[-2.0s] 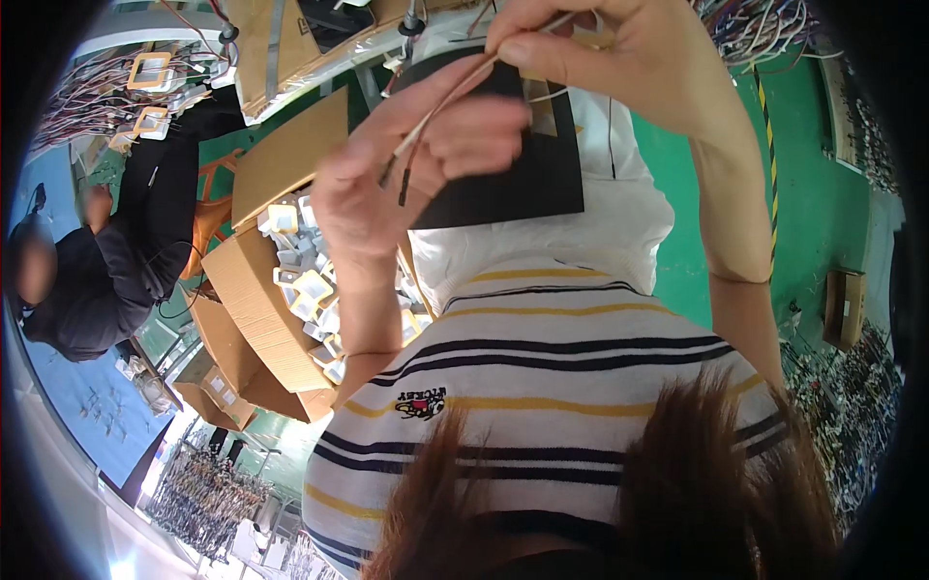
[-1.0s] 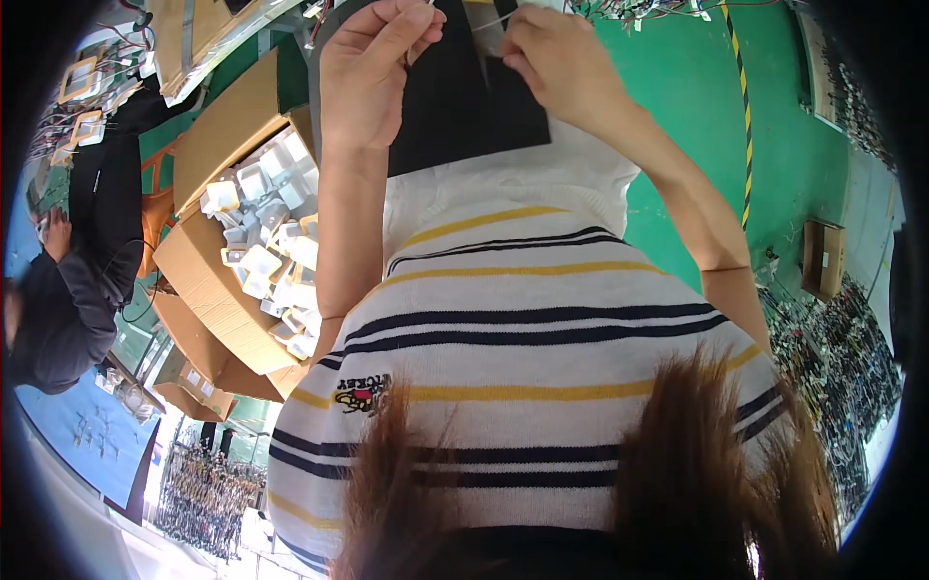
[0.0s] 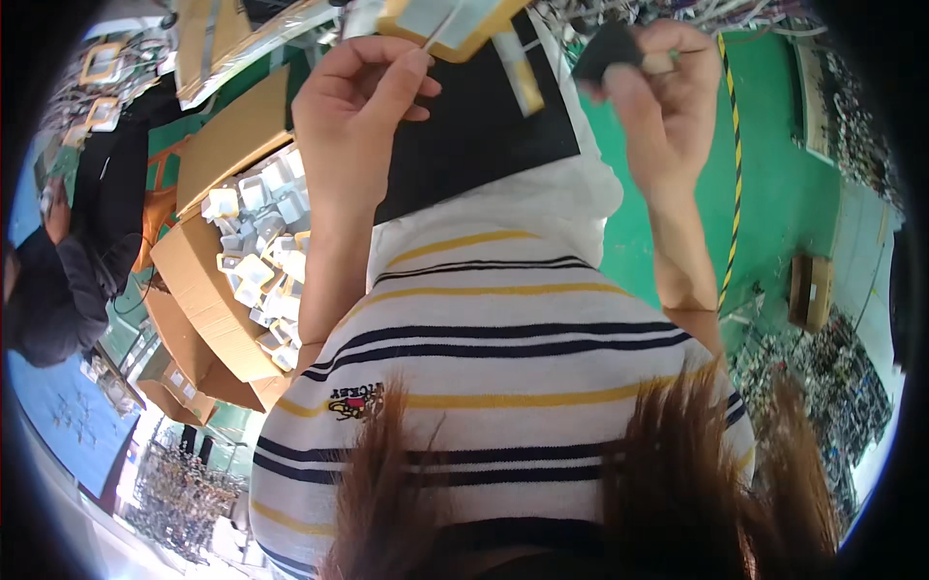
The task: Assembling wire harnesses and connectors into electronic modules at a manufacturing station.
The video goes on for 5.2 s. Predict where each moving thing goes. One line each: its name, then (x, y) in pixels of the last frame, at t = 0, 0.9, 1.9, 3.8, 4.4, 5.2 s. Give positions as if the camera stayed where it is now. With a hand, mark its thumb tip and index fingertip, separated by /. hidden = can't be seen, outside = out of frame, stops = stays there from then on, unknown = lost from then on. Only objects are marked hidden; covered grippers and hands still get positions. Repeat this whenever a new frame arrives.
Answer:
red and white wire harness: (437, 33) (372, 97) (293, 111) (448, 126) (515, 172) (366, 97)
gray square housing with yellow rim: (447, 17) hidden (357, 43) (431, 276) (454, 291) (365, 94)
small black foam pad: (607, 55) (338, 115) (318, 108) hidden (460, 245) (312, 52)
left hand: (417, 57)/(417, 52) (361, 111)/(370, 107) (302, 128)/(275, 120) (441, 270)/(461, 197) (469, 292)/(492, 212) (323, 70)/(347, 40)
right hand: (605, 76)/(636, 41) (369, 85)/(368, 45) (343, 138)/(312, 72) (425, 174)/(415, 180) (471, 216)/(461, 201) (429, 154)/(456, 108)

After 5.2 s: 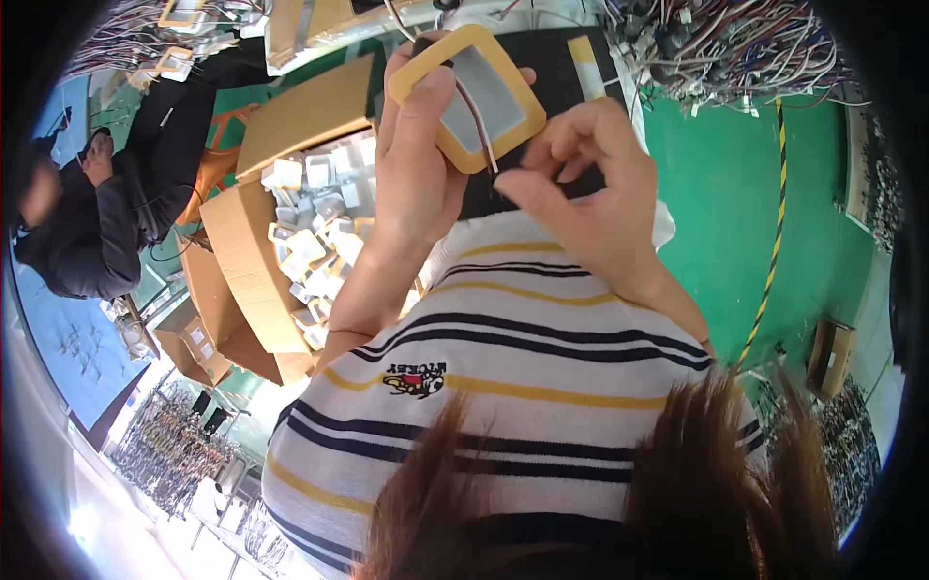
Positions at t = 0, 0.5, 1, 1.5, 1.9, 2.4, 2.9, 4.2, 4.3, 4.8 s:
red and white wire harness: (467, 101) (487, 91) (447, 58) (476, 88) outside (60, 143) hidden hidden hidden hidden
gray square housing with yellow rim: (467, 99) (470, 83) (478, 112) (468, 72) (431, 148) (220, 175) hidden hidden hidden hidden
small black foam pad: (422, 48) (435, 60) (450, 73) hidden hidden hidden hidden hidden hidden hidden
red and white wire harness: hidden hidden hidden hidden hidden hidden hidden (520, 89) (533, 76) (543, 106)
left hand: (435, 68)/(454, 44) (446, 32)/(463, 25) (470, 95)/(474, 59) (434, 38)/(464, 33) (297, 100)/(335, 115) (108, 236)/(123, 222) unknown
right hand: (520, 166)/(550, 129) (517, 140)/(518, 122) (514, 192)/(513, 161) (496, 170)/(483, 135) (498, 171)/(504, 150) unknown

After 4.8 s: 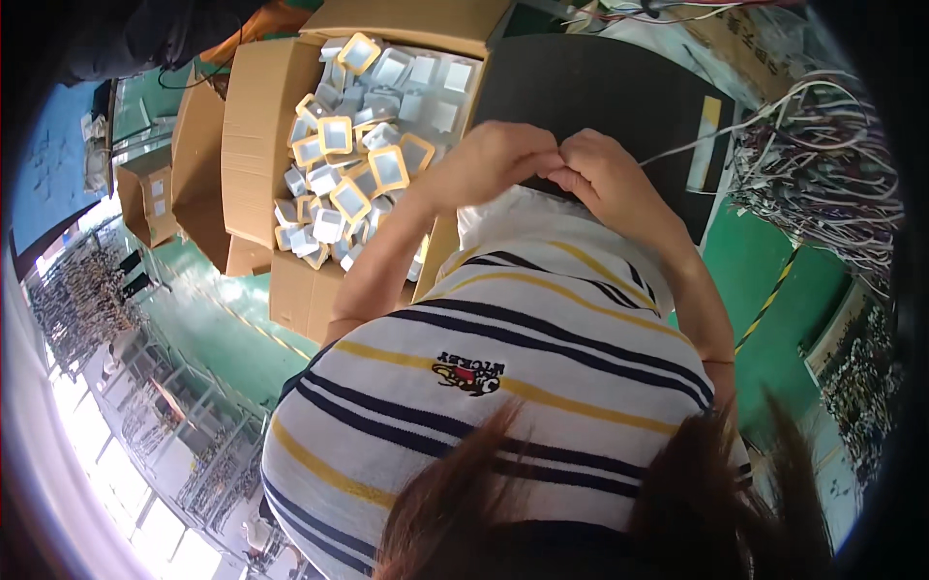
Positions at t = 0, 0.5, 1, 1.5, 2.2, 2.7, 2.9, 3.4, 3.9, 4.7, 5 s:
red and white wire harness: (671, 151) (557, 98) (665, 77) (655, 127) (695, 123) (678, 123) (665, 141) (686, 140) (656, 194) (619, 218) (628, 227)
gray square housing with yellow rim: hidden hidden (555, 98) (602, 108) (632, 116) (613, 119) (632, 113) (617, 127) (590, 221) (589, 247) (591, 252)
left hand: (535, 150)/(532, 149) (317, 146)/(311, 139) (541, 81)/(524, 14) (603, 102)/(596, 33) (637, 115)/(625, 82) (606, 116)/(613, 54) (640, 123)/(604, 58) (598, 115)/(626, 72) (590, 202)/(612, 169) (587, 230)/(602, 203) (591, 238)/(599, 196)
right hand: (562, 168)/(571, 164) (588, 101)/(566, 96) (677, 89)/(690, 71) (672, 156)/(690, 136) (693, 141)/(718, 119) (686, 148)/(709, 129) (676, 169)/(694, 145) (692, 162)/(705, 139) (668, 190)/(672, 183) (637, 224)/(645, 217) (639, 231)/(644, 219)

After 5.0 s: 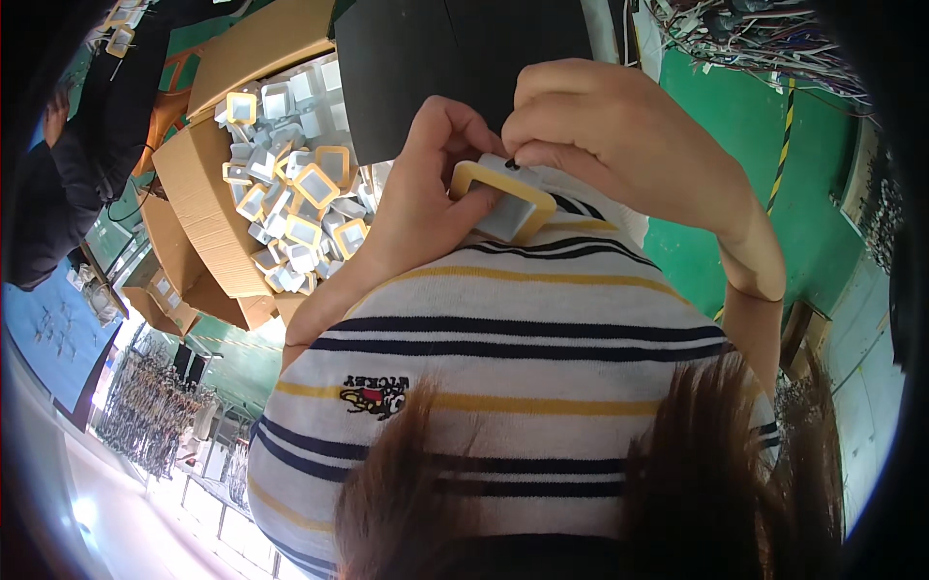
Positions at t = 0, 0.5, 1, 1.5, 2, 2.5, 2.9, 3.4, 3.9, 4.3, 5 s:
red and white wire harness: (512, 162) (521, 165) (524, 150) (466, 5) outside outside outside outside (442, 13) (446, 14) outside
gray square housing with yellow rim: (502, 200) (501, 199) (512, 194) (462, 29) outside outside hidden hidden hidden hidden hidden
left hand: (499, 183)/(480, 134) (497, 187)/(482, 141) (508, 197)/(481, 138) outside outside outside (408, 2)/(413, 1) outside outside outside outside
right hand: (531, 160)/(529, 143) (541, 163)/(541, 149) (543, 140)/(541, 132) outside outside outside outside outside outside outside outside

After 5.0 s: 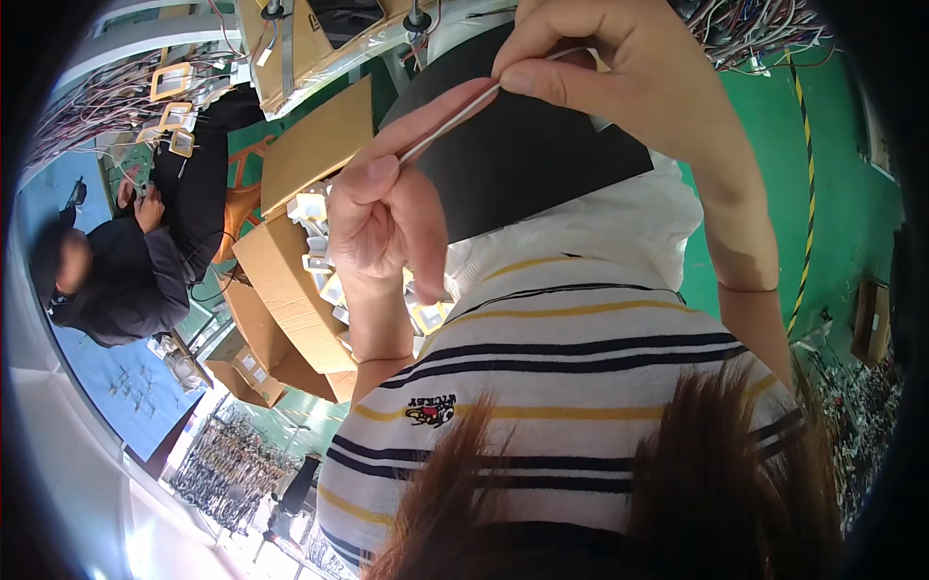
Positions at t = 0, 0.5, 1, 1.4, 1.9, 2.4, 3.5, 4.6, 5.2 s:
red and white wire harness: (457, 116) (512, 66) (569, 99) (562, 109) (577, 113) (559, 179) (510, 103) (560, 96) (501, 130)
gray square housing with yellow rim: hidden hidden hidden hidden hidden hidden hidden (559, 136) (474, 199)
small black foam pad: hidden hidden hidden hidden (626, 126) (589, 115) (512, 111) (466, 235) (454, 253)
left hand: (371, 145)/(481, 95) (504, 75)/(499, 65) (557, 107)/(566, 106) (553, 109)/(567, 107) (566, 106)/(577, 108) (572, 142)/(575, 140) (497, 118)/(467, 87) (397, 136)/(457, 89) (521, 222)/(526, 161)
right hand: (521, 76)/(518, 61) (535, 63)/(548, 54) (603, 133)/(599, 124) (611, 135)/(605, 124) (644, 139)/(643, 127) (610, 117)/(621, 91) (540, 123)/(548, 105) (492, 227)/(481, 203) (525, 91)/(511, 92)

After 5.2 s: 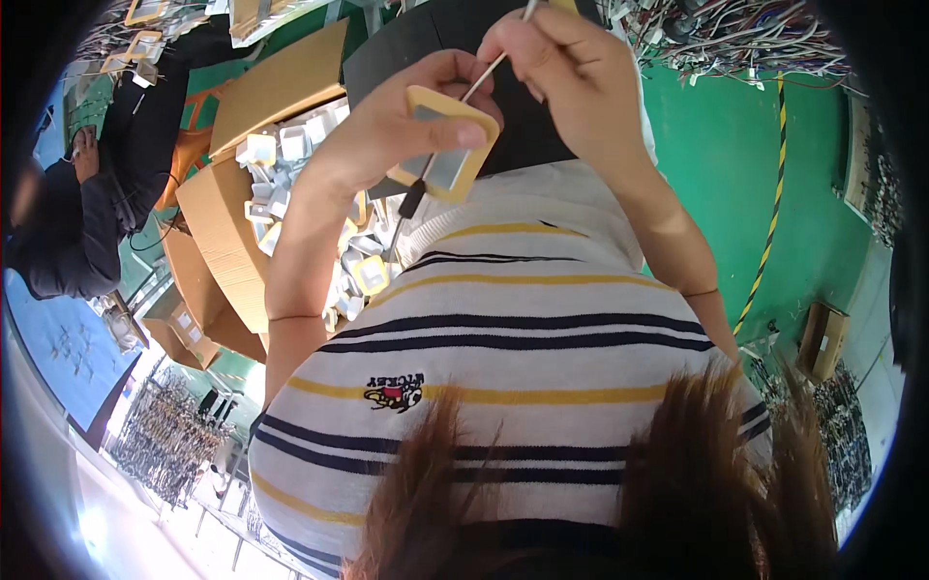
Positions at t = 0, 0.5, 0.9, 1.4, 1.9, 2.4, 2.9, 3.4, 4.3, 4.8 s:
red and white wire harness: (486, 72) (560, 154) (576, 169) (547, 128) (404, 9) (433, 19) (431, 53) (441, 52) (373, 17) (612, 475)
gray square housing with yellow rim: (443, 142) (489, 246) (507, 273) (494, 242) (460, 82) (473, 93) (409, 31) (430, 31) (361, 217) hidden
small black foam pad: (412, 199) (491, 211) (511, 230) (475, 144) (425, 46) (445, 60) hidden hidden hidden hidden
left hand: (493, 171)/(505, 112) (507, 242)/(503, 157) (511, 253)/(510, 176) (490, 205)/(500, 140) (363, 108)/(385, 18) (359, 92)/(409, 20) (345, 11)/outside outside (283, 17)/outside unknown
right hand: (523, 35)/(505, 36) (499, 201)/(490, 188) (518, 204)/(505, 191) (503, 185)/(489, 170) (456, 85)/(466, 57) (485, 104)/(494, 99) (499, 81)/(474, 82) (495, 103)/(455, 87) (356, 189)/(373, 187) unknown

